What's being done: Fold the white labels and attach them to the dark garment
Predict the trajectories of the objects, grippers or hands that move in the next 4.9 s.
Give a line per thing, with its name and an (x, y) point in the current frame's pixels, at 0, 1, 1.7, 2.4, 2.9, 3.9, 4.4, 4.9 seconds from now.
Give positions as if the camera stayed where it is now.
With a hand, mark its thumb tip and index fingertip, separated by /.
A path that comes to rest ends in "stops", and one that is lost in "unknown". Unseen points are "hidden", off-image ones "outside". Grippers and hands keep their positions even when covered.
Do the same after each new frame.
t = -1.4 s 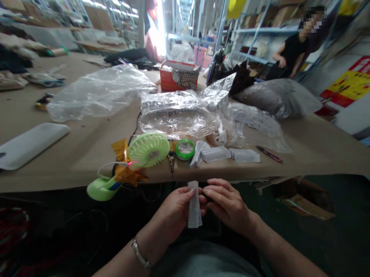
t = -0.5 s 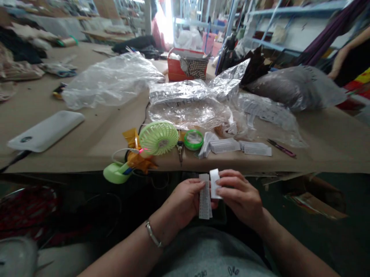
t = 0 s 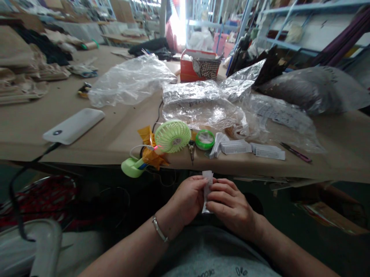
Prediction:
white label stack: (207, 191) (210, 202) (210, 207) (204, 201) (202, 199) (193, 176) (193, 174) (192, 178)
left hand: (215, 182)/(216, 181) (218, 189)/(223, 194) (218, 198)/(221, 203) (215, 191)/(214, 198) (211, 187)/(213, 194) (191, 170)/(195, 172) stops
right hand: (213, 207)/(206, 210) (214, 181)/(216, 185) (219, 199)/(208, 194) (211, 186)/(203, 177) (209, 181)/(207, 180) (196, 169)/(197, 172) stops

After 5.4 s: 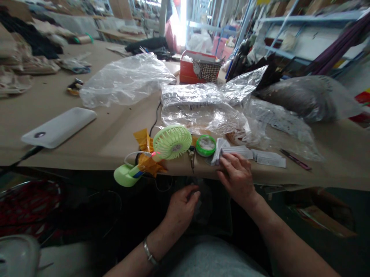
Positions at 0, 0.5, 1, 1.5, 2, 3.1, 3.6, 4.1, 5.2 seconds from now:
white label stack: (218, 154) (220, 175) (210, 197) (212, 202) (211, 203) (209, 205) (205, 203) (205, 205) (206, 209)
white label: hidden hidden hidden (225, 180) (213, 202) hidden hidden hidden hidden
white label: hidden hidden hidden hidden hidden (268, 166) (212, 201) (207, 197) hidden
left hand: (199, 193)/(202, 190) (213, 182)/(217, 186) (214, 185)/(217, 186) (216, 188)/(222, 190) (217, 189)/(223, 191) (215, 192)/(219, 194) (214, 193)/(215, 192) (213, 198)/(214, 196) (211, 194)/(218, 198)
right hand: (220, 170)/(219, 159) (224, 188)/(220, 189) (232, 172)/(234, 158) (231, 189)/(227, 189) (219, 209)/(214, 214) (263, 176)/(259, 173) (215, 211)/(209, 214) (212, 213)/(205, 217) (218, 192)/(216, 180)

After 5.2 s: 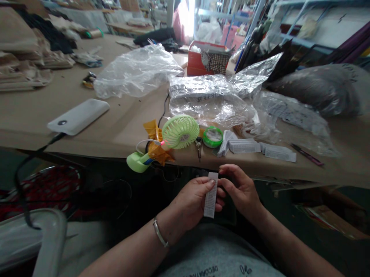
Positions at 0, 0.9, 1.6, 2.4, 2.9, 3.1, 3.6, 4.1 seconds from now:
white label stack: (211, 195) (206, 193) (199, 177) (200, 172) (199, 178) (201, 182) hidden hidden
white label stack: hidden hidden hidden hidden hidden hidden (228, 153) (215, 186)
left hand: (217, 182)/(224, 186) (215, 179)/(218, 187) (199, 169)/(203, 171) (198, 165)/(203, 168) (199, 170)/(203, 175) (202, 176)/(206, 176) (212, 181)/(215, 184) (222, 175)/(225, 176)
right hand: (224, 180)/(222, 170) (212, 175)/(213, 179) (203, 167)/(203, 170) (203, 164)/(202, 167) (214, 174)/(212, 175) (231, 165)/(228, 160) (232, 163)/(227, 163) (236, 170)/(236, 156)

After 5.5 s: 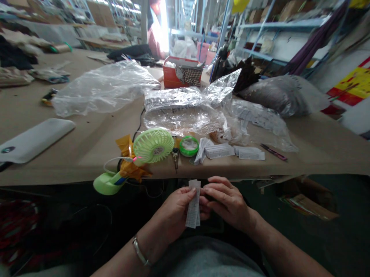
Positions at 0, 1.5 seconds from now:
left hand: (202, 190)/(205, 192) (198, 190)/(198, 191)
right hand: (212, 202)/(205, 192) (195, 211)/(189, 214)

